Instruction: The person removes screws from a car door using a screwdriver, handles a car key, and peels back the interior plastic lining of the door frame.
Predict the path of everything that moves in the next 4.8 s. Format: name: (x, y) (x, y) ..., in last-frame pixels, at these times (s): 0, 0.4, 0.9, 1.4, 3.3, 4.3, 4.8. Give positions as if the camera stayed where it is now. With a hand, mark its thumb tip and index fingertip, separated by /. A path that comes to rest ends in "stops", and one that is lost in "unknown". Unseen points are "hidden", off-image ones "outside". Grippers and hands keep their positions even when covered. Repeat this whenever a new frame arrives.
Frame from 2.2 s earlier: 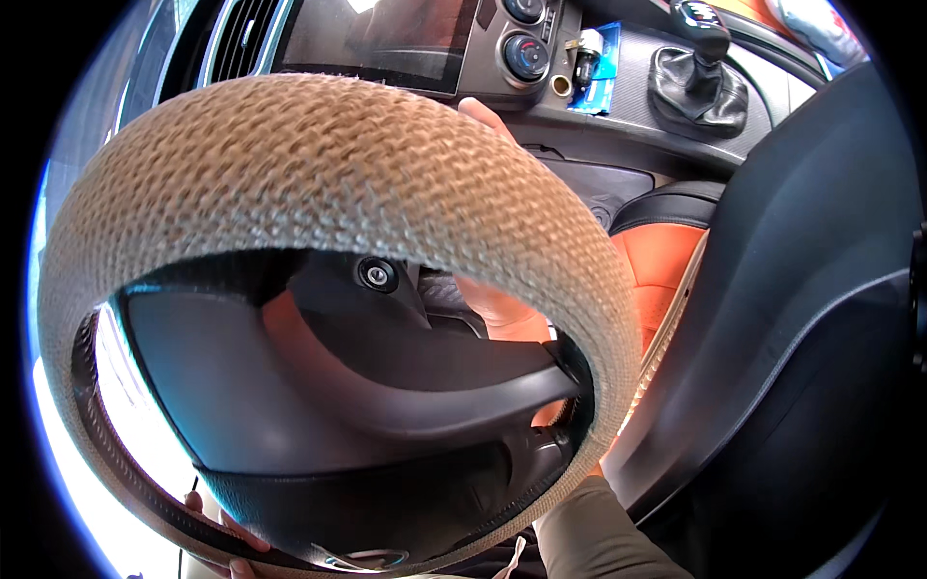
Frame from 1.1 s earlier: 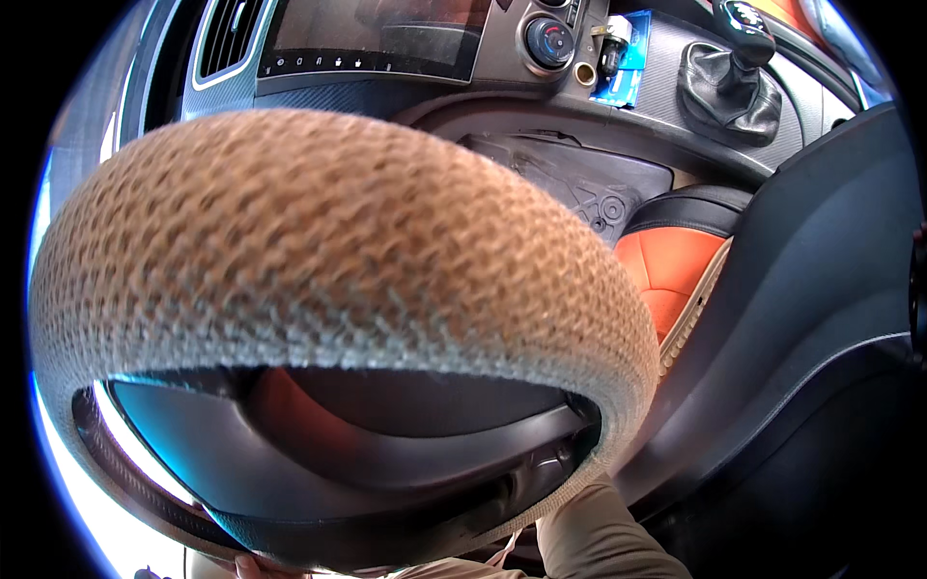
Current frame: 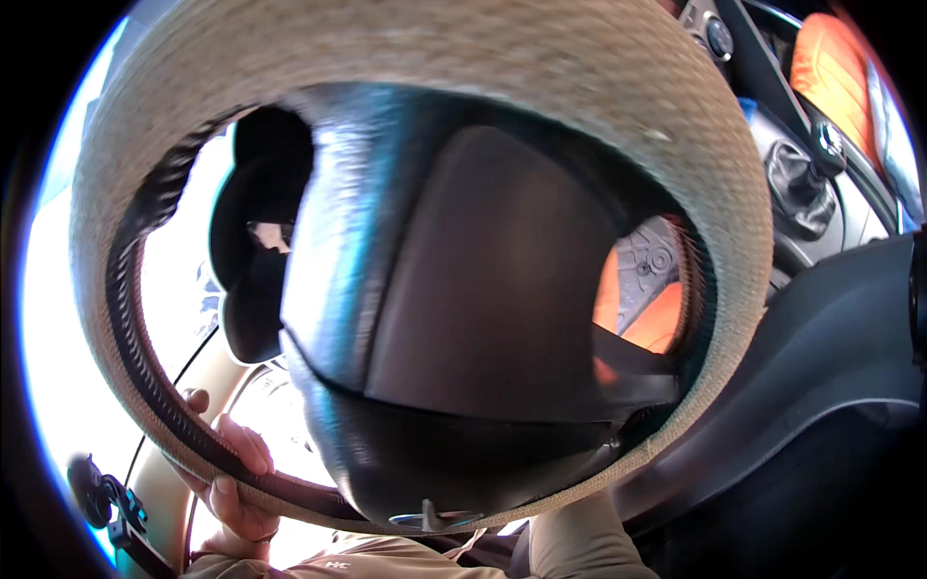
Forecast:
left hand: (222, 471)/(182, 392) (227, 480)/(177, 397) (227, 476)/(176, 394) (216, 471)/(165, 389) (402, 539)/(407, 537) (395, 576)/(399, 569) outside/(389, 573)
right hand: (544, 276)/(557, 234) (554, 253)/(560, 218) (551, 211)/(555, 194) (582, 231)/(550, 176) (549, 557)/(550, 551) outside outside

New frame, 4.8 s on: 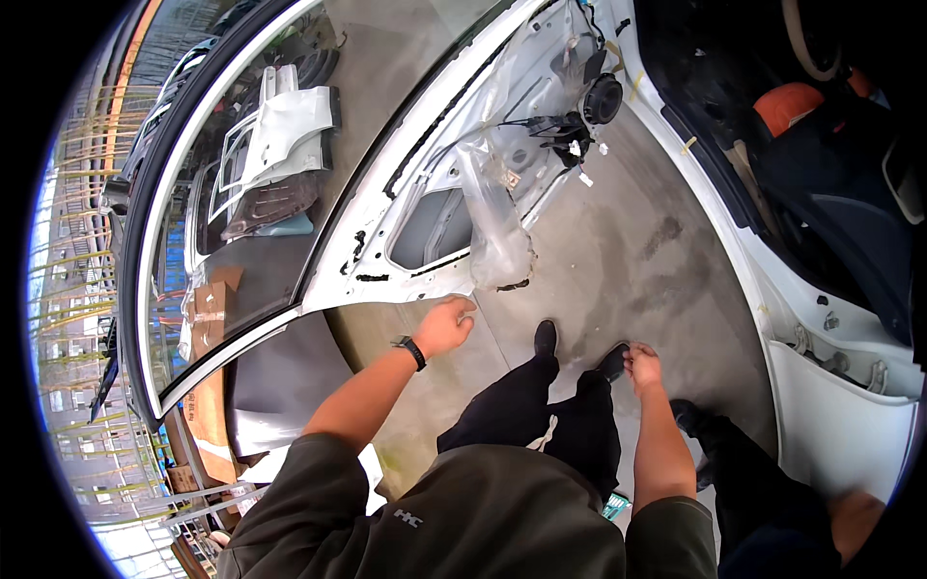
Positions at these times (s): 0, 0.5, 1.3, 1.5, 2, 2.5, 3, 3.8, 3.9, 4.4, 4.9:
clear plastic door lining sheet: (500, 195) (518, 174) (488, 170) (483, 182) (475, 208) (473, 198) (491, 193) (500, 166) stops
left hand: (469, 320)/(473, 309) (445, 362)/(450, 355) (438, 351)/(444, 347) (462, 338)/(470, 329) (460, 288)/(476, 276) (409, 282)/(428, 276) (414, 304)/(419, 325) (461, 224)/(476, 237) (460, 225)/(476, 234) (456, 215)/(469, 229) (445, 217)/(462, 233)
right hand: (632, 347)/(629, 345) (509, 152)/(517, 141) (441, 182)/(447, 177) (423, 200)/(439, 203) (413, 252)/(427, 261) (420, 236)/(432, 242) (470, 244)/(471, 251) (465, 240)/(467, 245) (462, 233)/(463, 244) (467, 225)/(463, 240) (461, 234)/(461, 237)

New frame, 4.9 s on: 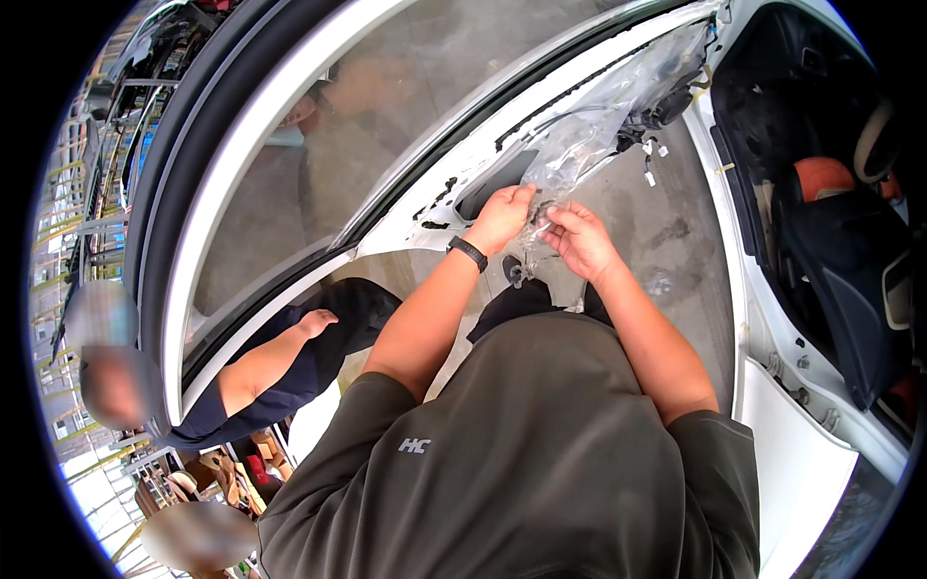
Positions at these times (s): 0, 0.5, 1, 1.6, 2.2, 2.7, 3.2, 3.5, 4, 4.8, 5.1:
clear plastic door lining sheet: (582, 145) (572, 151) (579, 152) (565, 160) (546, 176) (537, 166) (537, 159) (558, 152) (555, 154) (551, 147) (547, 157)
left hand: (534, 184)/(543, 203) (536, 226)/(531, 206) (514, 233)/(522, 233) (548, 287)/(531, 261) (445, 248)/(437, 243) (424, 235)/(413, 237) (420, 229)/(410, 235) (412, 236)/(404, 246) (410, 236)/(402, 248) (415, 234)/(408, 244) (419, 236)/(411, 247)
right hand: (554, 209)/(554, 211) (546, 208)/(545, 207) (565, 211)/(563, 209) (556, 210)/(552, 211) (523, 184)/(522, 189) (488, 153)/(488, 159) (485, 148)/(484, 150) (475, 153)/(478, 161) (548, 95)/(552, 113) (546, 113)/(546, 102) (540, 132)/(545, 95)

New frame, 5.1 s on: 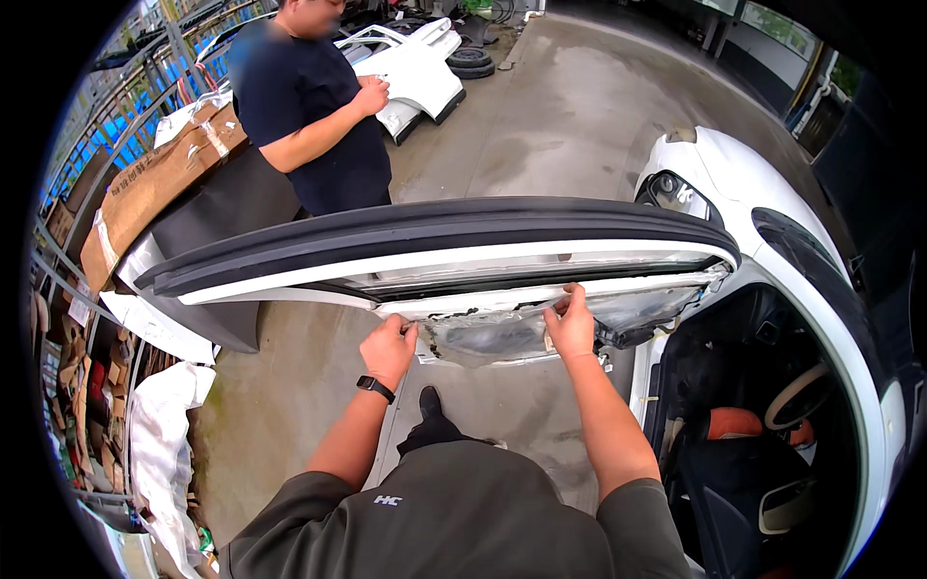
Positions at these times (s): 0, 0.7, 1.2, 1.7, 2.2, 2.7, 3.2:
left hand: (414, 327)/(402, 330) (415, 325)/(401, 338) (414, 318)/(432, 326) (446, 320)/(436, 324) (427, 307)/(431, 318) (399, 325)/(418, 326) (385, 326)/(405, 328)
right hand: (546, 311)/(565, 289) (538, 300)/(560, 284) (531, 289)/(564, 280) (533, 288)/(564, 278) (530, 288)/(559, 279) (540, 289)/(562, 273) (548, 291)/(560, 270)

